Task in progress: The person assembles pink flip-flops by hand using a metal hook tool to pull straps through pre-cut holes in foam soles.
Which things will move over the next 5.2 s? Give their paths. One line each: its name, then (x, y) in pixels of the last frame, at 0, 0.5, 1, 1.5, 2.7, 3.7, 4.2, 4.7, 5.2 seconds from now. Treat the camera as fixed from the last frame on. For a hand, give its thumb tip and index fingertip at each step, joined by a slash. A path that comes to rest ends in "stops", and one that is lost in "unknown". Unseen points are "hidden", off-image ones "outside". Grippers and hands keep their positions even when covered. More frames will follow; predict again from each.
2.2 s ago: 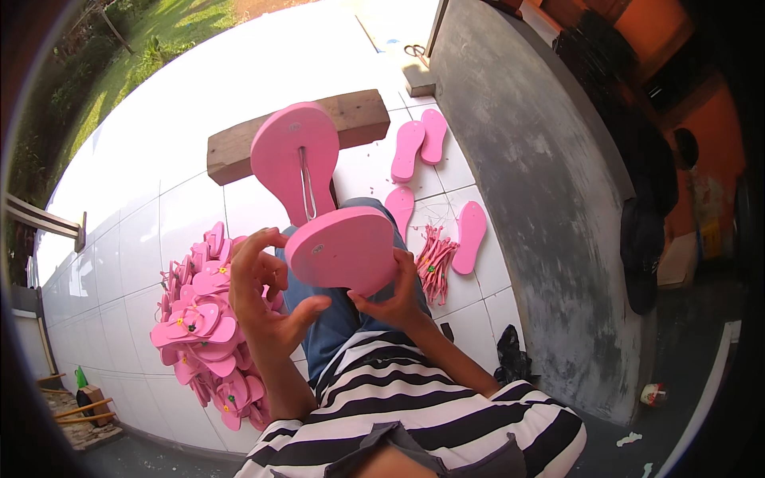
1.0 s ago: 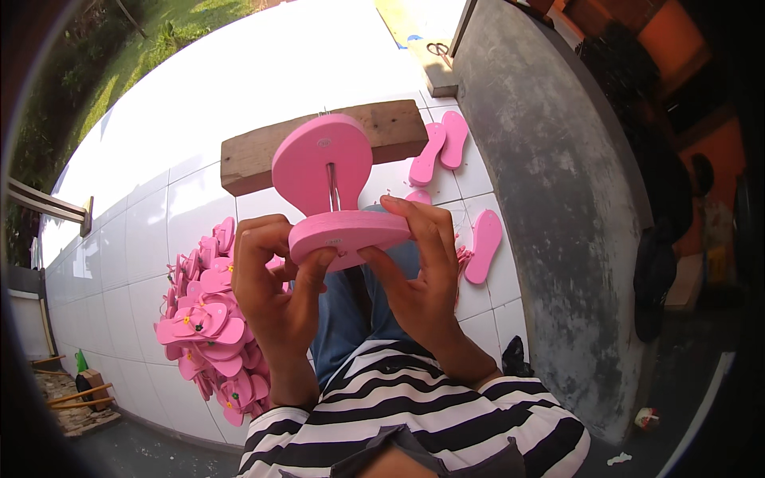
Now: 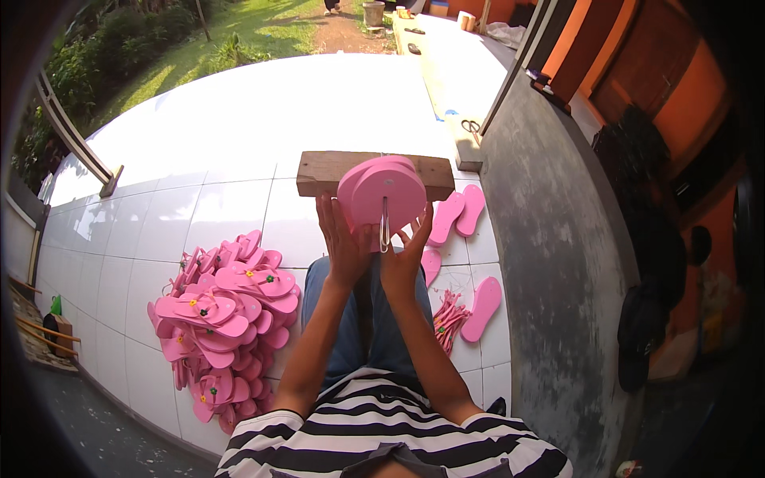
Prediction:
pink strap with green flower: hidden hidden hidden hidden (462, 323) (408, 304) (389, 358) (518, 350) (421, 305)
pink strap with yellow flower: hidden hidden hidden hidden (454, 324) (393, 308) (370, 357) (296, 323) (376, 322)
left hand: (369, 225)/(334, 199) (366, 268)/(352, 250) (362, 297)/(360, 289) (344, 296)/(339, 294) (455, 325)/(465, 306) (381, 317)/(377, 300) (384, 365)/(389, 347) (305, 326)/(306, 333) (385, 327)/(381, 321)
right hand: (380, 228)/(413, 205) (368, 256)/(395, 231) (354, 258)/(400, 231) (399, 253)/(398, 246) (468, 317)/(463, 311) (421, 315)/(419, 306) (401, 360)/(394, 372) (510, 356)/(502, 362) (457, 263)/(456, 259)

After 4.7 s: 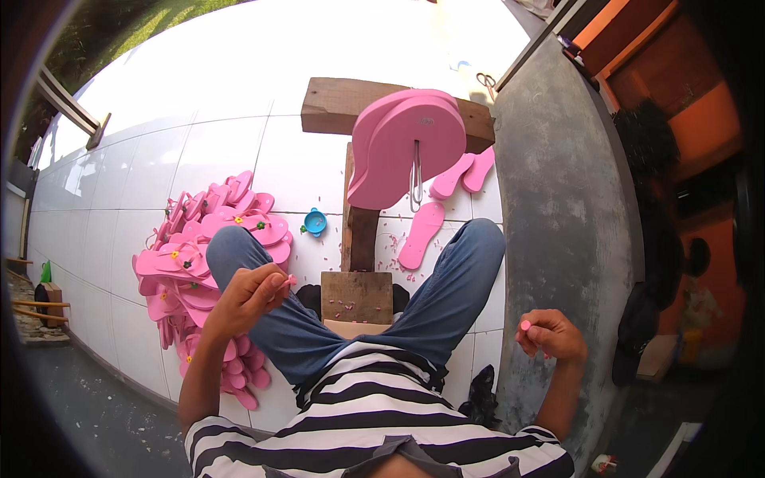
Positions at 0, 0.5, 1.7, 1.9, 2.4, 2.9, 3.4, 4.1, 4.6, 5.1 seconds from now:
pink foam flip-flop sole: (406, 153) (406, 153) (408, 150) (410, 154) (407, 156) (410, 167) (418, 175) (417, 215) (420, 216) (376, 299)
pink strap with green flower: (528, 329) (436, 272) (443, 228) (420, 197) (482, 231) (457, 220) (437, 220) (435, 238) (433, 253) (404, 285)
pink strap with yellow flower: (288, 282) (371, 277) (358, 327) (358, 327) (358, 327) (358, 327) (358, 327) (358, 327) (358, 327) hidden
left hand: (299, 288)/(299, 295) (380, 283)/(376, 275) (406, 131)/(412, 98) (412, 131)/(417, 101) (427, 136)/(420, 112) (417, 149)/(418, 126) (410, 153)/(410, 137) (420, 220)/(418, 190) (450, 252)/(445, 225) (396, 274)/(396, 255)
right hand: (520, 335)/(510, 339) (482, 228)/(481, 223) (414, 217)/(413, 213) (422, 197)/(418, 198) (441, 216)/(432, 200) (460, 189)/(464, 170) (437, 174)/(428, 149) (421, 224)/(431, 174) (422, 252)/(418, 209) (386, 297)/(408, 266)

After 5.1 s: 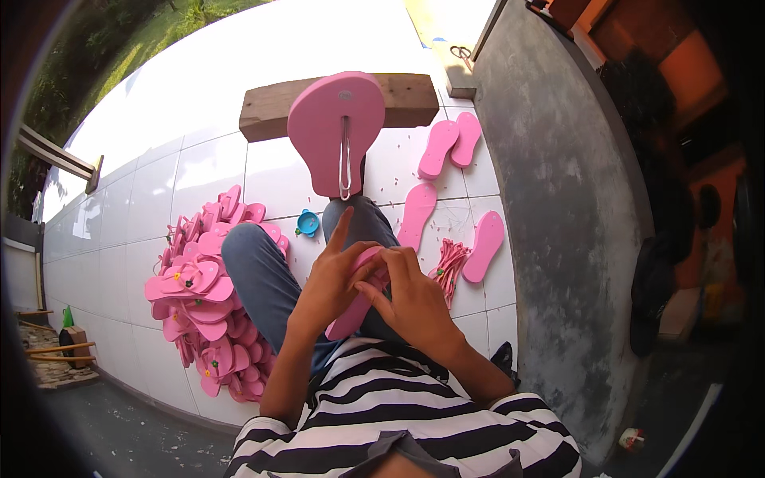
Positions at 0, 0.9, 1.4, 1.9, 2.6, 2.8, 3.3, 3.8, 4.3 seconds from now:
pink foam flip-flop sole: (359, 293) (343, 272) (389, 237) (376, 217) (364, 132) (367, 138) stops
pink strap with green flower: (361, 278) (338, 323) hidden hidden (353, 227) (358, 235) (377, 237) (394, 247) (357, 225)
left hand: (375, 264)/(374, 245) (320, 313)/(308, 280) (344, 260)/(322, 217) (352, 228)/(329, 207) (318, 137)/(299, 124) (343, 210)/(340, 202) (370, 244)/(375, 240) (366, 269)/(365, 248) (317, 239)/(323, 236)
right hand: (365, 289)/(382, 255) (380, 252)/(352, 246) (389, 248)/(408, 228) (366, 231)/(392, 204) (372, 165)/(440, 132) (364, 220)/(383, 203) (383, 258)/(382, 246) (406, 257)/(397, 250) (425, 245)/(412, 249)

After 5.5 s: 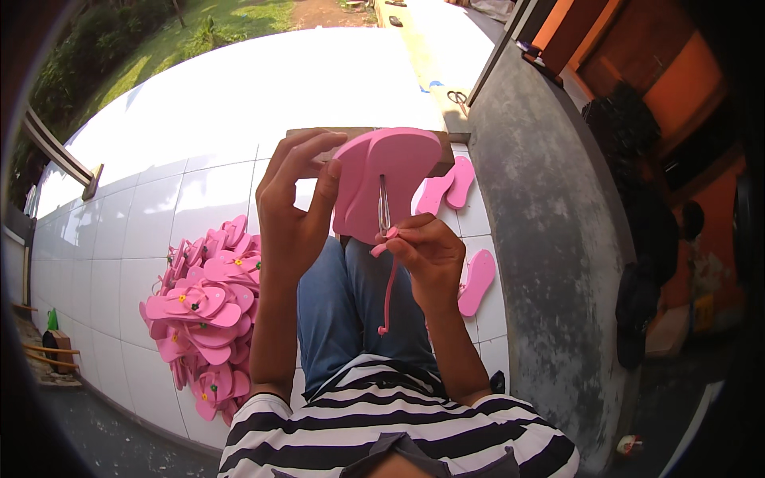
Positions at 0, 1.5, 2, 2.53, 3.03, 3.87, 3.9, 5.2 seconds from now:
pink foam flip-flop sole: (388, 182) (391, 199) (389, 241) (393, 230) (397, 325) (369, 277) (370, 277) (362, 168)
pink strap with green flower: (390, 263) (389, 265) (374, 317) (376, 323) (388, 354) (376, 333) (376, 327) (357, 259)
left hand: (338, 162)/(340, 142) (363, 197)/(370, 175) (388, 205)/(394, 206) (399, 187)/(408, 193) (400, 287)/(404, 286) (356, 262)/(364, 243) (360, 267)/(368, 245) (379, 173)/(338, 141)
right hand: (392, 247)/(401, 236) (418, 218)/(441, 185) (413, 225)/(415, 202) (387, 203)/(396, 181) (391, 303)/(411, 280) (387, 307)/(397, 297) (391, 298)/(404, 284) (384, 185)/(393, 179)

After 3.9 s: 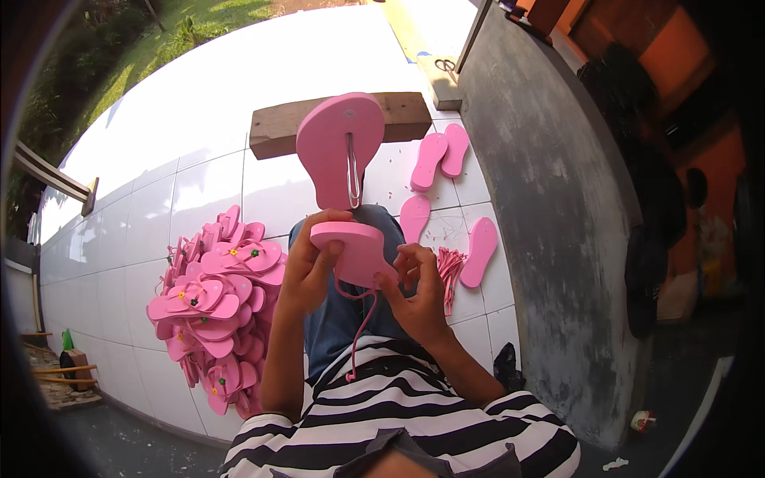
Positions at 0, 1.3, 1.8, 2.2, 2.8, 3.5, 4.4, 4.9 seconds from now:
pink foam flip-flop sole: (355, 253) (333, 139) (332, 152) stops
pink strap with green flower: (365, 306) (336, 235) (337, 232) (339, 232) (347, 232) (351, 226) (345, 217) (352, 208)
left hand: (340, 243)/(348, 219) (351, 141)/(303, 115) (300, 200)/(284, 180) (308, 232)/(303, 219) (353, 289)/(360, 280) (401, 260)/(409, 246) (297, 183)/(284, 156) (320, 126)/(312, 112)
right hand: (380, 274)/(392, 258) (359, 155)/(369, 148) (351, 155)/(368, 146) (359, 155)/(367, 141) (363, 290)/(356, 282) (436, 258)/(431, 251) (383, 198)/(365, 204) (362, 210)/(353, 218)

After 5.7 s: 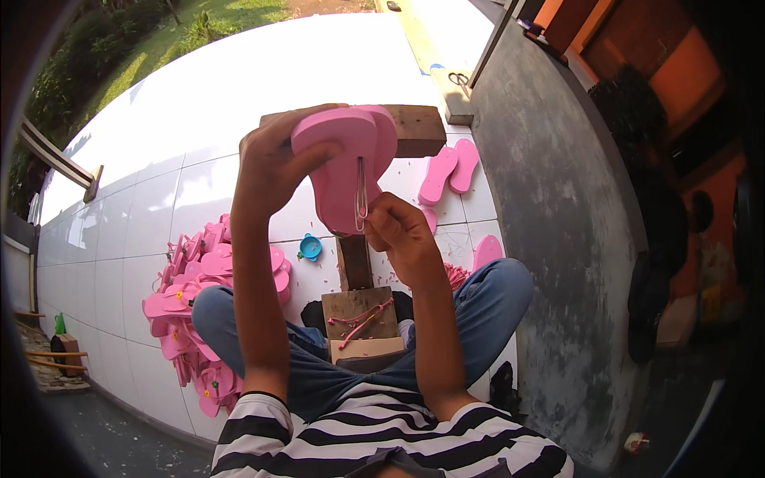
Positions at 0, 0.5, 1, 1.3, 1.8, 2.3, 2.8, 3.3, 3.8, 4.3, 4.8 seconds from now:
pink foam flip-flop sole: (342, 170) (341, 185) (344, 203) (352, 227) (383, 362) (364, 296) (407, 273) (382, 240) stops
pink strap with green flower: (365, 223) (362, 224) (363, 251) (366, 290) (373, 364) (372, 323) (403, 281) (377, 250) stops
pink strap with yellow flower: (361, 321) (361, 321) (361, 321) (361, 321) (361, 321) (361, 321) (361, 321) (359, 312) (377, 272) (368, 256) (343, 264)
left hand: (339, 149)/(332, 116) (354, 155)/(341, 138) (355, 157)/(338, 140) (365, 169)/(339, 152) (368, 278)/(353, 265) (329, 237)/(332, 241) (363, 267)/(360, 272) (382, 308)/(372, 304) (379, 264)/(388, 261) (339, 227)/(340, 214) (366, 125)/(361, 112)
right hand: (378, 208)/(364, 222) (389, 203)/(372, 211) (378, 169)/(355, 136) (384, 170)/(355, 153) (377, 314)/(394, 277) (393, 282)/(387, 286) (432, 271)/(429, 274) (423, 237)/(435, 236) (399, 240)/(382, 235) (404, 223)/(402, 213) (386, 233)/(386, 222)

